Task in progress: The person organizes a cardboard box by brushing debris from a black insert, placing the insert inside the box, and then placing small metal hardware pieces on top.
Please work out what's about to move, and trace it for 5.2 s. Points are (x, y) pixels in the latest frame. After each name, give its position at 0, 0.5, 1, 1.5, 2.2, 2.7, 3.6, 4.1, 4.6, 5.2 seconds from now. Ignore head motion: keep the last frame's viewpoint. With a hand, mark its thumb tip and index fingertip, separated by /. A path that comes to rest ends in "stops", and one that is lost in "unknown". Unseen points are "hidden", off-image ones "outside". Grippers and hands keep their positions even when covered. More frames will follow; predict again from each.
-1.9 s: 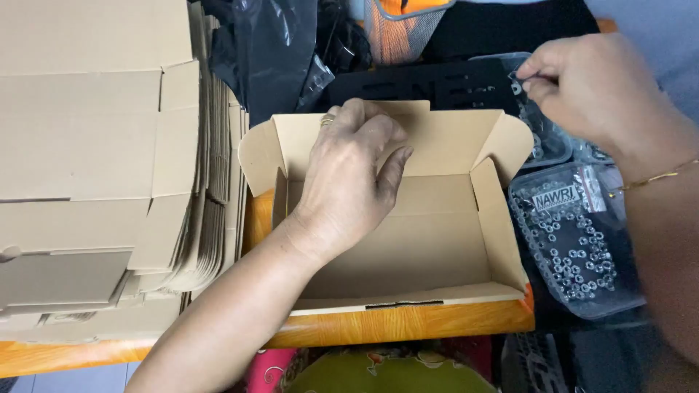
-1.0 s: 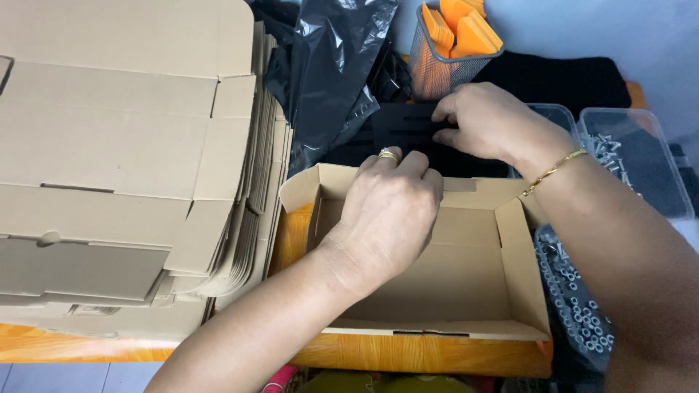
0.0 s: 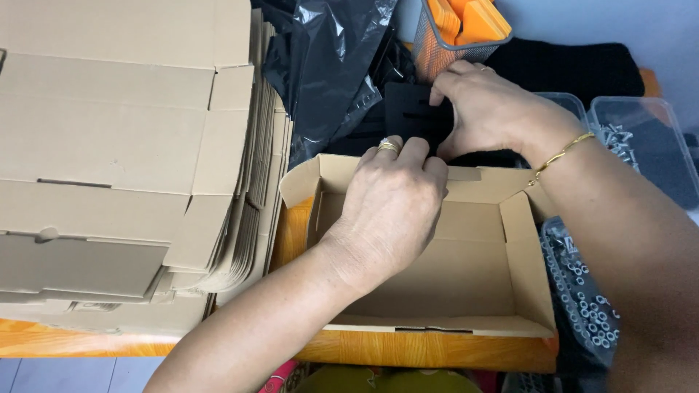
black slotted plate with N cutout: (453, 122) (509, 98) (523, 103) (485, 174) (529, 230) (566, 291) (556, 227) (547, 146) (484, 125) (481, 139)
paintbrush with orange-tipped handle: (557, 338) (557, 338) (557, 338) (557, 338) (557, 338) (557, 338) (594, 354) (634, 190) outside (553, 98)
left hand: (417, 187)/(425, 185) (440, 191)/(430, 169) (393, 79)/(380, 64) (433, 142)/(444, 114) (417, 136)/(402, 83) (432, 168)/(446, 139) (402, 108)/(423, 104) (411, 93)/(424, 82) (368, 69)/(378, 62) (380, 77)/(394, 83)
right hand: (443, 157)/(434, 109) (523, 86)/(469, 49) (551, 53)/(496, 3) (454, 189)/(454, 95) (531, 277)/(551, 134) (639, 316)/(678, 277) outside/(623, 368) outside outside (646, 100)/(634, 104)

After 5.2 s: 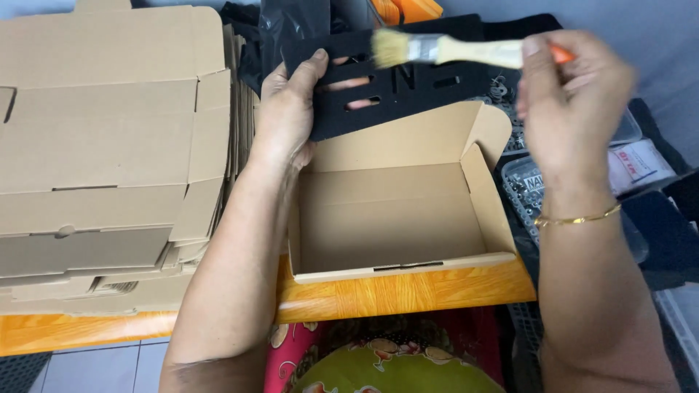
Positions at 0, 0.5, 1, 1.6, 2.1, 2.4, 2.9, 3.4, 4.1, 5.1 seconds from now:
black slotted plate with N cutout: (400, 76) (392, 60) (395, 53) (415, 75) (427, 119) (430, 104) (429, 104) (422, 125) (431, 120) (409, 158)
paintbrush with orange-tipped handle: (472, 51) (514, 68) (582, 81) (508, 85) (555, 111) (562, 105) (569, 127) (559, 129) (613, 140) (476, 235)
left hand: (325, 52)/(339, 58) (313, 47)/(330, 50) (314, 44)/(326, 43) (332, 50)/(359, 60) (340, 54)/(365, 78) (340, 52)/(371, 75) (334, 52)/(370, 72) (341, 58)/(367, 87) (341, 56)/(372, 82) (332, 141)/(336, 132)
right hand: (539, 37)/(532, 43) (570, 59)/(571, 63) (610, 81)/(611, 84) (560, 122)/(556, 107) (605, 159)/(607, 144) (597, 124)/(592, 126) (605, 149)/(609, 146) (599, 142)/(602, 143) (646, 177)/(651, 172) (533, 257)/(533, 232)

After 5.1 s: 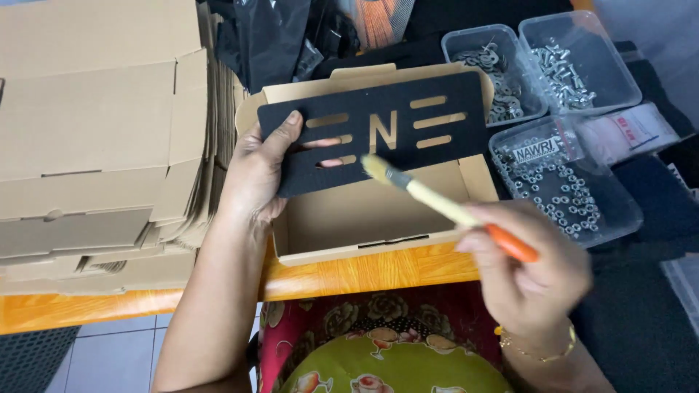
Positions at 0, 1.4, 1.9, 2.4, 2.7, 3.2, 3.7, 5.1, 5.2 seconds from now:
black slotted plate with N cutout: (382, 131) (378, 131) (376, 142) (368, 149) (372, 157) (362, 192) (380, 189) (390, 212) (389, 211)
paintbrush with orange-tipped handle: (446, 205) (393, 189) (468, 133) (638, 195) (552, 210) (513, 219) (544, 213) stops
left hand: (299, 115)/(307, 108) (257, 103)/(304, 108) (254, 109)/(298, 112) (238, 110)/(273, 120) (258, 116)/(283, 126) (227, 123)/(273, 132) (314, 219)/(310, 195) (385, 225)/(352, 200) (385, 227)/(355, 199)
right hand: (502, 225)/(502, 199) (444, 204)/(437, 184) (525, 154)/(528, 130) (564, 160)/(563, 136) (414, 202)/(412, 176) (438, 216)/(427, 203) (446, 212)/(434, 196) (464, 195)/(441, 189) (456, 194)/(447, 190)

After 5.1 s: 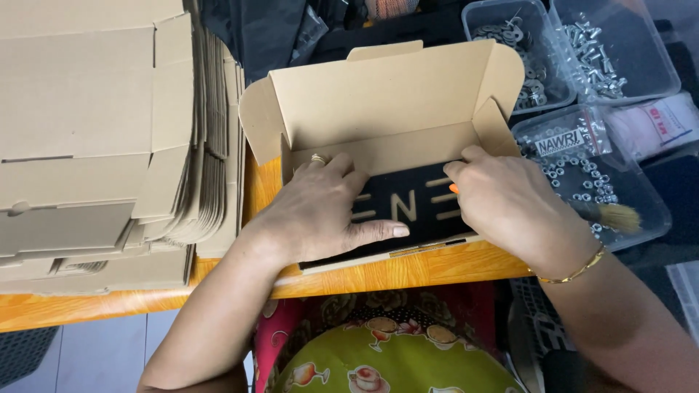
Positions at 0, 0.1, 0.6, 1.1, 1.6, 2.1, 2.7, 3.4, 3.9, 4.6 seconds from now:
black slotted plate with N cutout: (403, 207) (403, 207) (401, 206) (386, 203) (385, 203) (385, 199) (385, 202) stops
paintbrush with orange-tipped handle: (570, 209) (577, 210) (621, 259) (592, 259) (594, 262) (599, 211) (526, 197) hidden hidden (530, 233)
open cardboard box: (393, 169) (393, 169) (391, 167) (377, 163) stops
left hand: (404, 228)/(362, 193) (404, 232)/(365, 193) (384, 214)/(369, 197) (380, 230)/(372, 194) (395, 225)/(372, 202) (372, 256)/(387, 241) (387, 249)/(380, 196) (364, 202)/(368, 188) (367, 190)/(361, 186) (394, 154)/(392, 131)
right hand: (484, 190)/(457, 182) (476, 189)/(464, 183) (508, 250)/(494, 227) (494, 251)/(469, 223) (553, 230)/(545, 195) outside/(643, 216) (532, 215)/(528, 206) (476, 240)/(474, 221) (468, 230)/(460, 200) (539, 109)/(523, 105)

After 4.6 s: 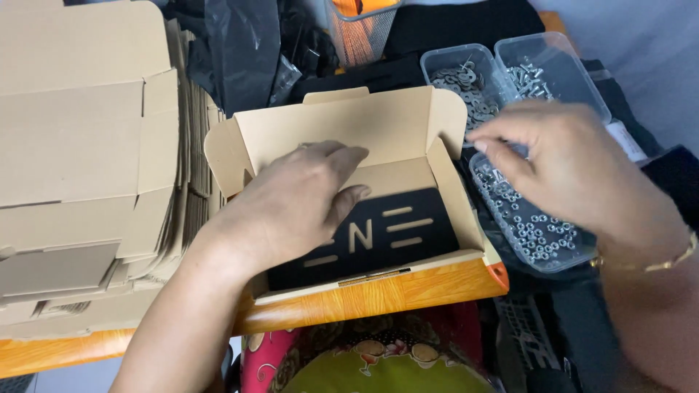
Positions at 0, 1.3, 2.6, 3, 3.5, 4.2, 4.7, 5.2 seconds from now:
paintbrush with orange-tipped handle: (488, 255) (488, 255) (488, 255) (488, 255) (488, 255) (551, 251) (421, 149) (423, 131)
plain black felt sheet: (464, 24) (477, 15) outside (371, 77) (392, 67) (424, 97) (423, 97) (409, 101)
left hand: (359, 188)/(358, 167) (366, 182)/(368, 147) (361, 168)/(373, 135) (346, 98)/(338, 144) (330, 115)/(345, 88) (339, 129)/(362, 96) (352, 147)/(376, 119) (332, 145)/(367, 93)
right hand: (484, 144)/(471, 141) (385, 50)/(423, 32) outside (349, 133)/(360, 130) (500, 249)/(507, 256) (573, 287)/(573, 247) (464, 172)/(451, 144) (478, 143)/(472, 121)

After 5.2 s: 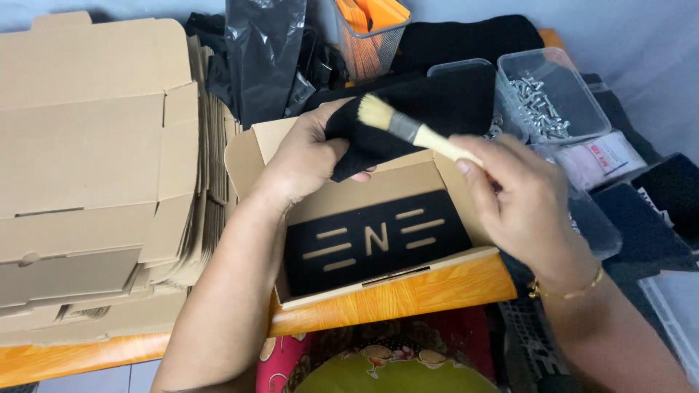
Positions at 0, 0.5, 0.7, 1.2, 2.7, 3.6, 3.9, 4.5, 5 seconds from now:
paintbrush with orange-tipped handle: (431, 140) (472, 146) (573, 113) (451, 140) (495, 128) (423, 150) (537, 111) (509, 108) (462, 121)
plain black felt sheet: (417, 111) (412, 114) (427, 108) (413, 123) (402, 120) (374, 83) (390, 109) (388, 113) (390, 125)
left hand: (343, 153)/(376, 104) (345, 148)/(375, 101) (343, 143)/(373, 101) (357, 165)/(369, 122) (368, 127)/(366, 141) (320, 109)/(321, 79) (317, 127)/(330, 93) (317, 131)/(335, 111) (321, 134)/(340, 109)
right hand: (483, 150)/(477, 130) (498, 168)/(496, 156) (566, 145)/(577, 127) (479, 182)/(476, 164) (512, 153)/(506, 138) (459, 191)/(452, 171) (543, 128)/(546, 113) (520, 140)/(520, 121) (486, 153)/(480, 132)

